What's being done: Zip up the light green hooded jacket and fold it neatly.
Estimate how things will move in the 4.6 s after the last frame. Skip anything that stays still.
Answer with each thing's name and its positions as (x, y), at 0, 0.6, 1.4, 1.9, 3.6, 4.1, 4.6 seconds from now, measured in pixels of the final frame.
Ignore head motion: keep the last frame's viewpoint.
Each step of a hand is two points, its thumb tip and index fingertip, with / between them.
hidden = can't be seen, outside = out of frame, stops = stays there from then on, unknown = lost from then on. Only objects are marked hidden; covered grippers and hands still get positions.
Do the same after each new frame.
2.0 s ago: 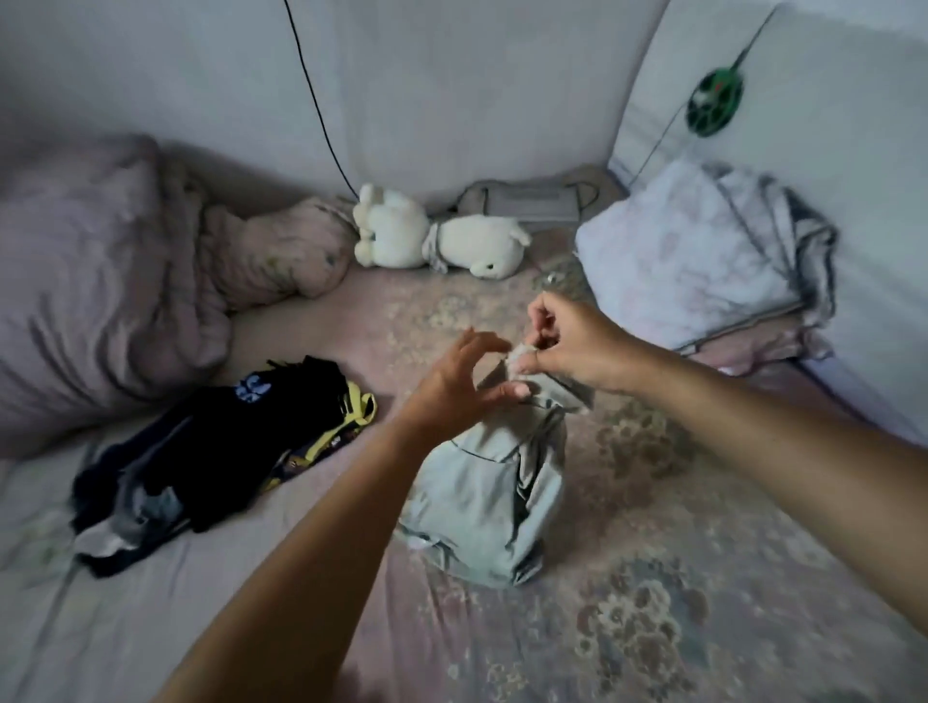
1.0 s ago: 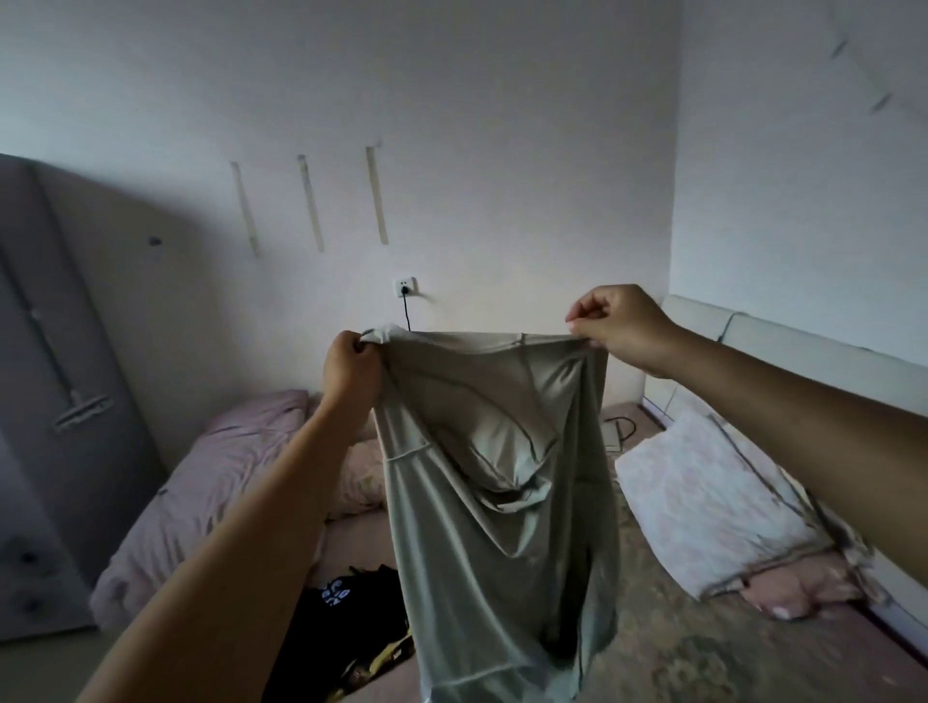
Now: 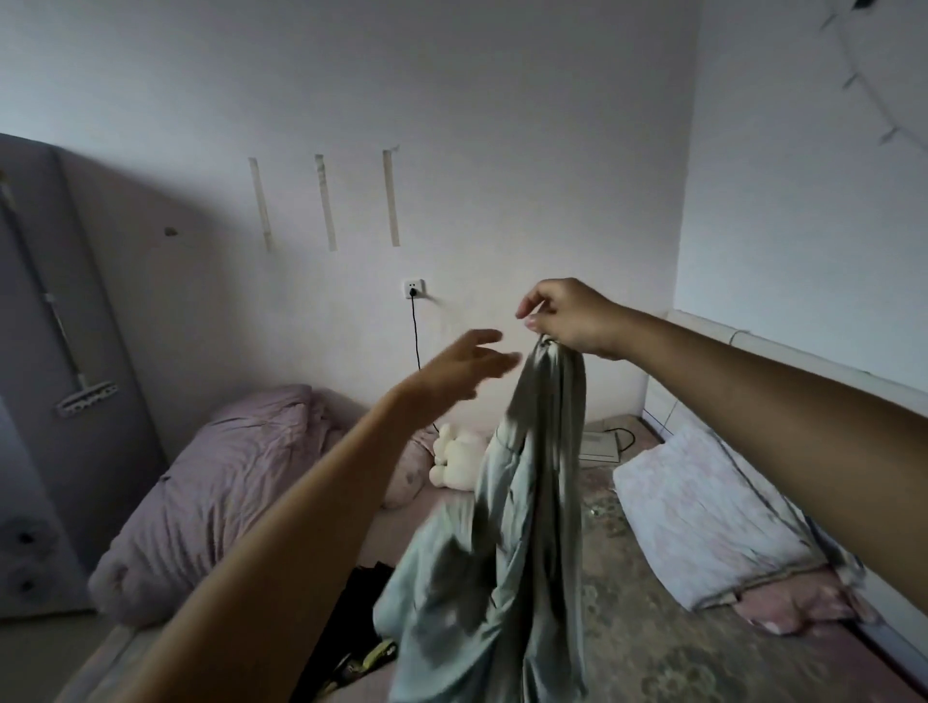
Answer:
light green hooded jacket: (508, 565) (516, 557) (493, 552) (499, 555) outside outside outside
left hand: (516, 364)/(508, 347) (479, 344)/(510, 336) (386, 322)/(411, 301) (358, 322)/(378, 318) (455, 571)/(464, 570) unknown
right hand: (524, 320)/(516, 318) (527, 448)/(524, 438) (632, 343)/(620, 349) (660, 314)/(654, 326) (542, 541)/(537, 539) unknown

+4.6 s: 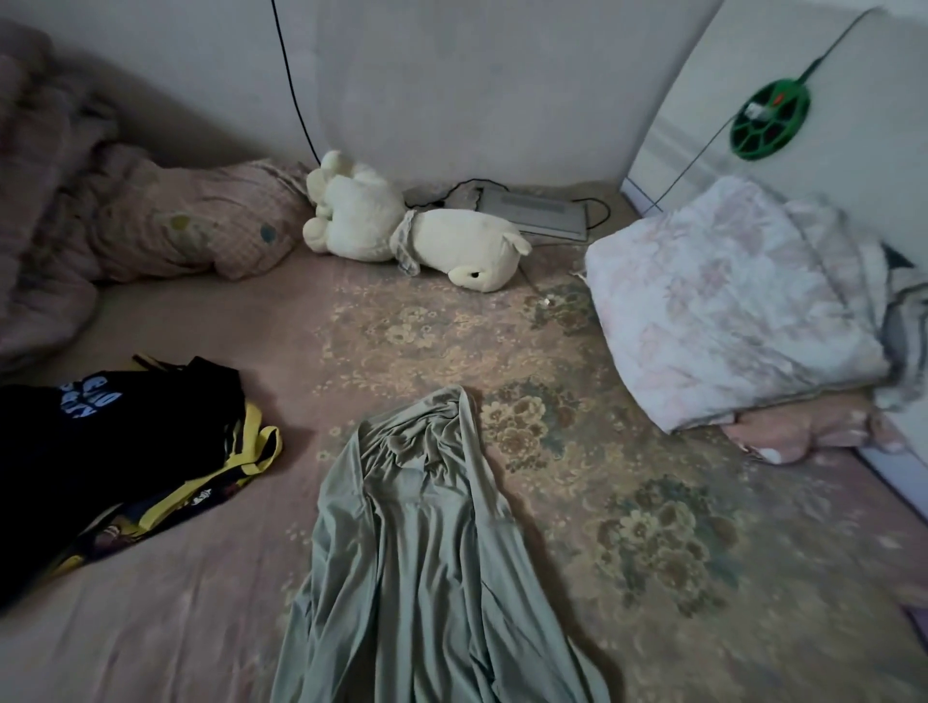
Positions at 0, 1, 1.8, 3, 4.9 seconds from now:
light green hooded jacket: (428, 587) hidden outside outside hidden

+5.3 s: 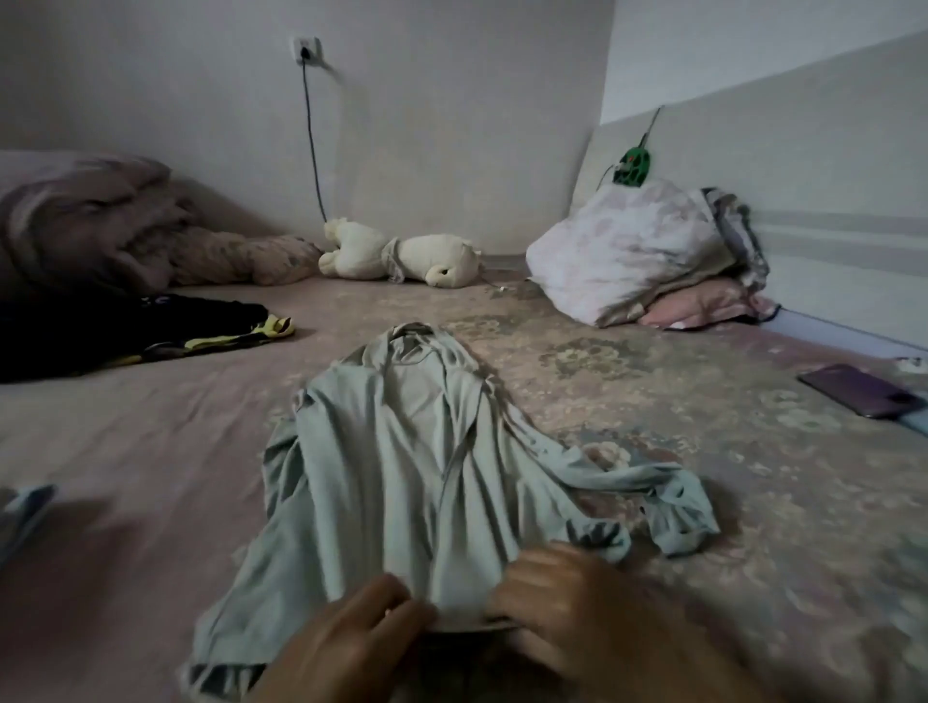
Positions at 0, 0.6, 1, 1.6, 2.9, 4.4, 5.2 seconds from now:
light green hooded jacket: (420, 486) (392, 532) (400, 549) (403, 555) (406, 553) (390, 585) (394, 587)
left hand: (419, 599)/(452, 594) outside outside outside/(479, 691) outside (481, 694)/outside (460, 702)/outside
right hand: (493, 639)/(484, 634) (533, 687)/(507, 654) (539, 687)/outside outside (535, 688)/(522, 626) outside (499, 690)/outside

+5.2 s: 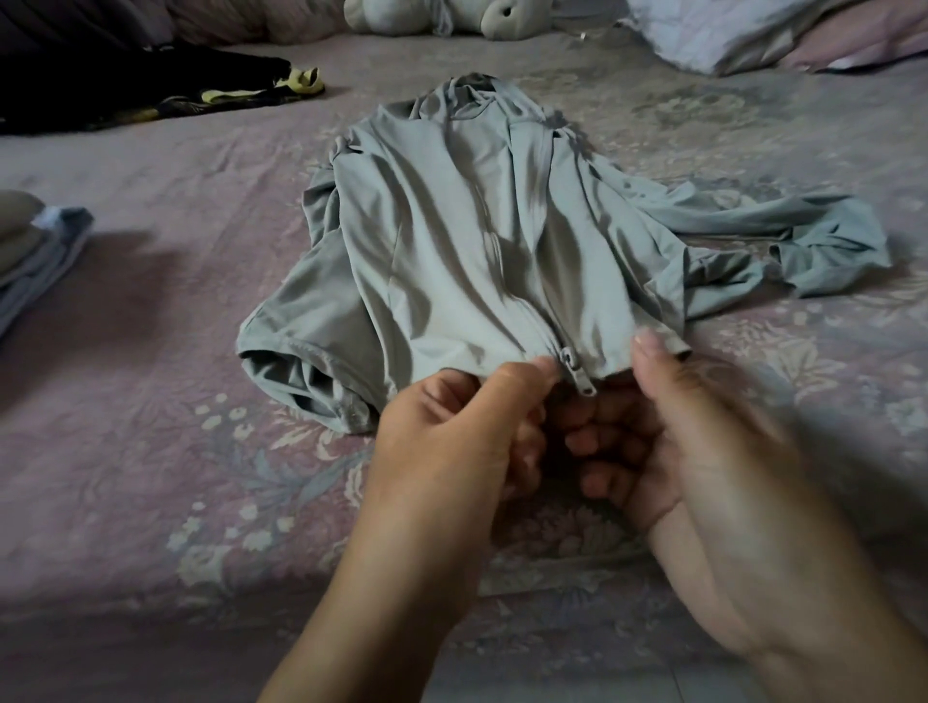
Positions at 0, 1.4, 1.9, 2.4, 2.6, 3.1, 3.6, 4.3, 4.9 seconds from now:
light green hooded jacket: (486, 239) (487, 261) (481, 262) (479, 259) (474, 261) (468, 240) (475, 261) (479, 270) (480, 239)
left hand: (569, 369)/(545, 418) (563, 383)/(548, 458) (555, 403)/(557, 442) (587, 400)/(601, 450) (579, 404)/(601, 468) (560, 429)/(540, 387) (592, 481)/(557, 427) (567, 458)/(550, 484) (576, 309)/(609, 252)
right hand: (625, 353)/(569, 383) (612, 362)/(604, 432) (574, 407)/(561, 353) (567, 364)/(553, 386) (548, 363)/(551, 376) (520, 353)/(534, 366) (508, 332)/(532, 338) (515, 223)/(520, 232) (504, 210)/(509, 220)

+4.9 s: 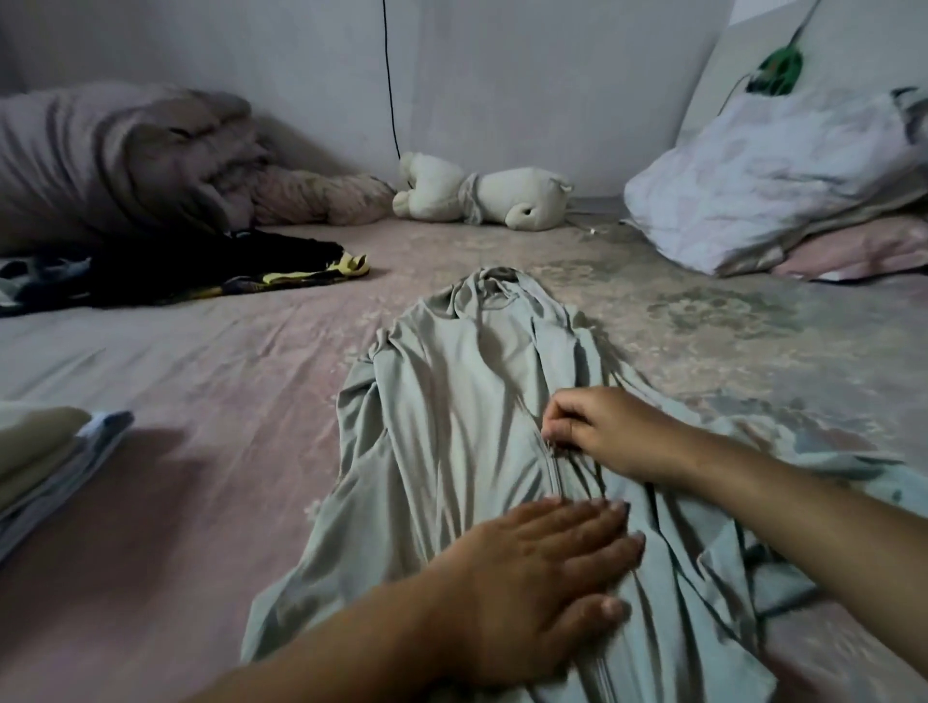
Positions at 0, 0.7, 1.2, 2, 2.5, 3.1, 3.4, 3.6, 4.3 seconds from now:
light green hooded jacket: (515, 471) (496, 398) (495, 387) (494, 367) (494, 367) (510, 398) (513, 356) (523, 354) (594, 263)
left hand: (624, 575)/(654, 504) (548, 432)/(548, 415) (552, 433)/(565, 428) (534, 428)/(511, 421) (529, 429)/(511, 398) (521, 427)/(505, 402) (524, 421)/(505, 398) (596, 388)/(573, 381) (849, 324)/(852, 327)
right hand: (536, 425)/(541, 435) (508, 350)/(512, 355) (497, 296)/(501, 303) (525, 372)/(534, 375) (513, 352)/(517, 355) (652, 417)/(662, 399) (731, 301)/(725, 304) (713, 333)/(722, 333) (804, 311)/(819, 358)

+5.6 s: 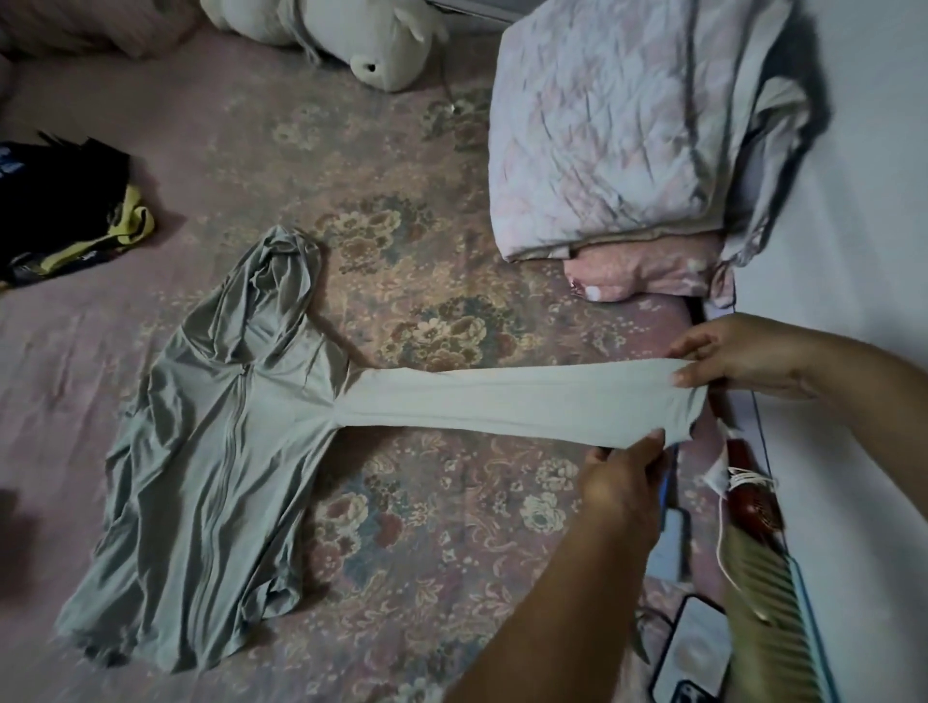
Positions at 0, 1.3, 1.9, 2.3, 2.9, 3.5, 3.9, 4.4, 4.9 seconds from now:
light green hooded jacket: (225, 471) (246, 454) (268, 439) (250, 443) (250, 443) (266, 456) (276, 466) (298, 495) (311, 487)
left hand: (663, 440)/(645, 425) (448, 454)/(465, 412) (450, 441)/(479, 403) (489, 450)/(493, 399) (338, 535)/(348, 478) (158, 638)/(162, 590) (114, 627)/(119, 605) (119, 678)/(135, 651) (108, 592)/(91, 616)
right hand: (670, 389)/(664, 374) (661, 413)/(665, 411) (658, 458)/(652, 452) (511, 480)/(516, 441) (403, 509)/(409, 470) (292, 628)/(283, 607) (364, 652)/(348, 636) (384, 671)/(363, 676) (188, 642)/(195, 590)

